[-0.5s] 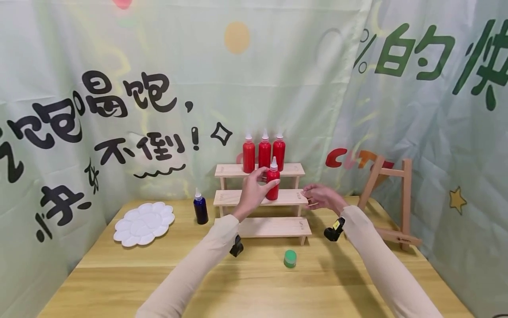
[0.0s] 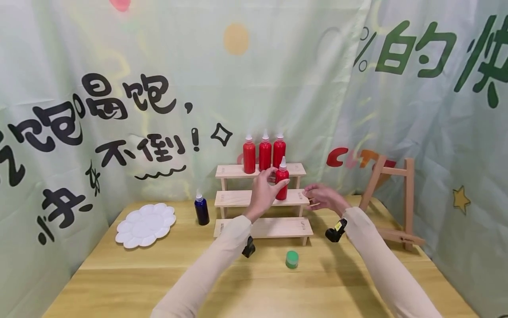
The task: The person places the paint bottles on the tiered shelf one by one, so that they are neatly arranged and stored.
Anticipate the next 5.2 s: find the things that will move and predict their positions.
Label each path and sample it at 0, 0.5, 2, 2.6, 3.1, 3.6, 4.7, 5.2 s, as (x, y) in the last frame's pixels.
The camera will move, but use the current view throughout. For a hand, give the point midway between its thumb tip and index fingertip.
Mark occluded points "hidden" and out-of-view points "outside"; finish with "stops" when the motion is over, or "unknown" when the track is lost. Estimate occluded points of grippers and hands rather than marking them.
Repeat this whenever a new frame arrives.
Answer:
dark blue paint bottle: (202, 209) (202, 209) (202, 209) (202, 209) (202, 210) (202, 209) (201, 208) (199, 184)
left hand: (289, 176) (289, 176) (202, 186) (200, 201) (201, 207) (204, 206) (202, 202) (201, 178)

